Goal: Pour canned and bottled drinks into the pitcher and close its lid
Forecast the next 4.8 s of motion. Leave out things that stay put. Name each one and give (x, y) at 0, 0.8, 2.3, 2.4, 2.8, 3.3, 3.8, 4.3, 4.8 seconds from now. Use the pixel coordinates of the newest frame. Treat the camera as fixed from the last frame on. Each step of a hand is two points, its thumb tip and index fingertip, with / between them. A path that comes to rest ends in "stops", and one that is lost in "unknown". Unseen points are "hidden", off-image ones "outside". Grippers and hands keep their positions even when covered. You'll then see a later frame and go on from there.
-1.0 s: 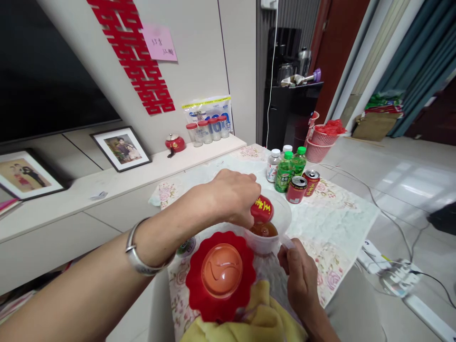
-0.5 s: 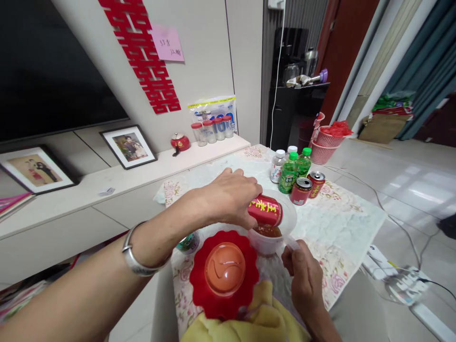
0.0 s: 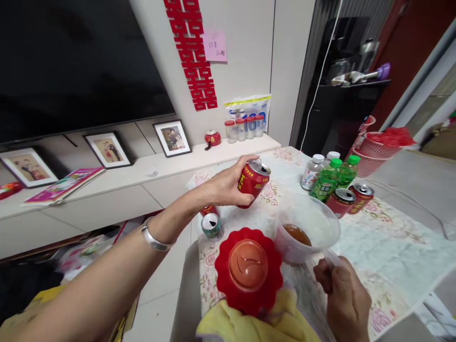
red can with yellow characters: (254, 179) (232, 207) (235, 218) stops
red can with black band: (340, 202) (340, 202) (340, 200) (346, 205) (411, 235) (312, 290) (265, 209) (276, 199) (278, 200)
left hand: (248, 200)/(259, 162) (233, 217)/(236, 194) (241, 233)/(254, 217) (249, 244)/(261, 226) (284, 286)/(291, 247) unknown
right hand: (338, 264)/(323, 279) (339, 265)/(322, 271) (335, 193)/(351, 186) (338, 199)/(367, 187) (401, 233)/outside (303, 298)/(331, 235) (334, 262)/(322, 276) stops

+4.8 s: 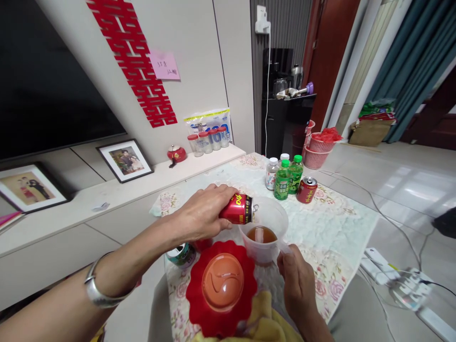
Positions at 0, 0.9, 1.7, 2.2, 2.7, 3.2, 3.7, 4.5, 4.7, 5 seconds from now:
red can with black band: (236, 208) (238, 202) (251, 201) (260, 210) (259, 219) (236, 184) (188, 200) (191, 215) stops
left hand: (229, 223)/(238, 203) (222, 211)/(234, 198) (231, 197)/(244, 191) (250, 200)/(253, 198) (256, 210)/(257, 209) (233, 203)/(239, 173) (194, 205)/(192, 184) (198, 217)/(196, 211) (202, 214)/(199, 212) (202, 209)/(197, 200)
right hand: (286, 252)/(281, 270) (286, 252)/(281, 270) (284, 253)/(280, 270) (285, 253)/(280, 270) (287, 252)/(281, 270) (286, 252)/(281, 271) (287, 252)/(283, 276) (309, 185)/(316, 178) (305, 181)/(312, 175) (302, 187)/(317, 172)

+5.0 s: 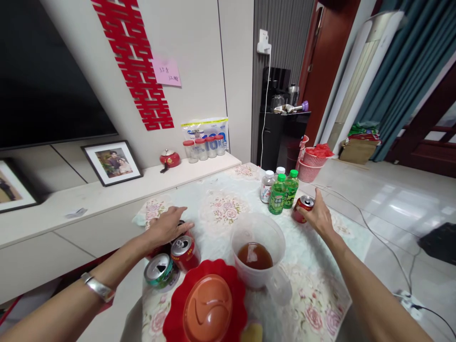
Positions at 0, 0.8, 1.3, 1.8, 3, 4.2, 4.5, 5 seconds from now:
red can with black band: (181, 228) (165, 243) stops
red can with yellow characters: (303, 209) (270, 327) (217, 243) (230, 231) (231, 227) (234, 223) (235, 222) (241, 225)
left hand: (192, 222)/(188, 211) outside/(274, 252) (221, 271)/(226, 225) (223, 250)/(231, 220) (216, 241)/(227, 217) (215, 235)/(229, 211) (215, 233)/(230, 211) (218, 232)/(235, 212)
right hand: (298, 203)/(312, 188) outside/(288, 210) (286, 285)/(281, 294) (282, 282)/(276, 301) stops

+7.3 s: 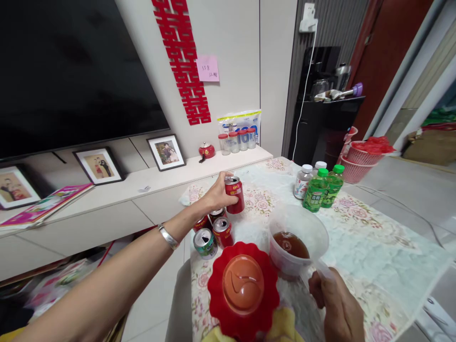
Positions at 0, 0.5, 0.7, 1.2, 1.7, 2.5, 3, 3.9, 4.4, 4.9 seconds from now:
red can with yellow characters: (234, 195) (235, 204) (238, 211) stops
green tea bottle: (316, 192) (316, 192) (316, 192) (314, 192) (313, 188) (251, 244) (260, 283) (272, 278) (253, 255) (249, 228)
green bottle cap: (323, 172) (323, 172) (323, 172) (322, 171) (325, 164) (302, 198) (269, 245) (303, 257) (368, 226) (332, 274)
left hand: (236, 200)/(233, 179) (234, 210)/(240, 192) (235, 216)/(241, 200) (240, 218)/(242, 201) (256, 198)/(258, 185) (260, 255)/(249, 225) (267, 318)/(263, 275) (272, 316)/(275, 275) (251, 282)/(256, 254) (238, 248)/(243, 226)

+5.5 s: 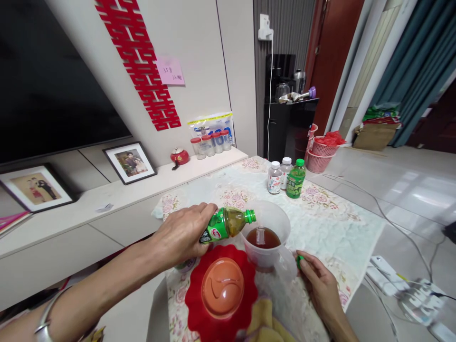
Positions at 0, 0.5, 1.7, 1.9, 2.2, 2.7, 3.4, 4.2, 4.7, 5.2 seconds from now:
green tea bottle: (219, 225) (218, 225) (215, 225) (214, 224) (214, 224) (212, 221) (212, 217) (214, 198) (224, 198) (229, 224)
left hand: (203, 243)/(212, 223) (201, 242)/(209, 225) (194, 243)/(207, 224) (193, 242)/(208, 224) (193, 239)/(208, 223) (193, 237)/(210, 219) (195, 225)/(214, 213) (221, 207)/(230, 205) (239, 204)/(246, 199) (211, 233)/(231, 211)

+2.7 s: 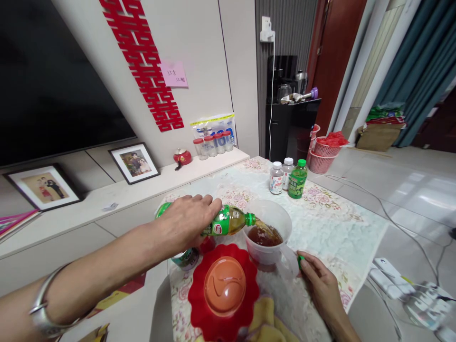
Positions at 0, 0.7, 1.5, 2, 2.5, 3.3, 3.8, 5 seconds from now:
green tea bottle: (215, 219) (215, 216) (217, 196) (227, 197) (232, 222) (241, 288) (241, 292) (234, 294)
green bottle cap: (301, 258) (301, 260) (301, 259) (301, 259) (302, 261) (276, 260) (267, 263) (245, 263)
left hand: (196, 234)/(212, 217) (198, 223)/(216, 211) (224, 206)/(232, 204) (241, 202)/(248, 198) (214, 231)/(234, 210) (241, 328)/(246, 284) (237, 322)/(244, 282) (239, 324)/(233, 266)
right hand: (300, 259)/(297, 255) (300, 260)/(297, 255) (300, 259)/(297, 255) (300, 259)/(297, 255) (301, 261)/(298, 256) (282, 267)/(263, 248) (266, 268)/(261, 264) (239, 270)/(232, 267)

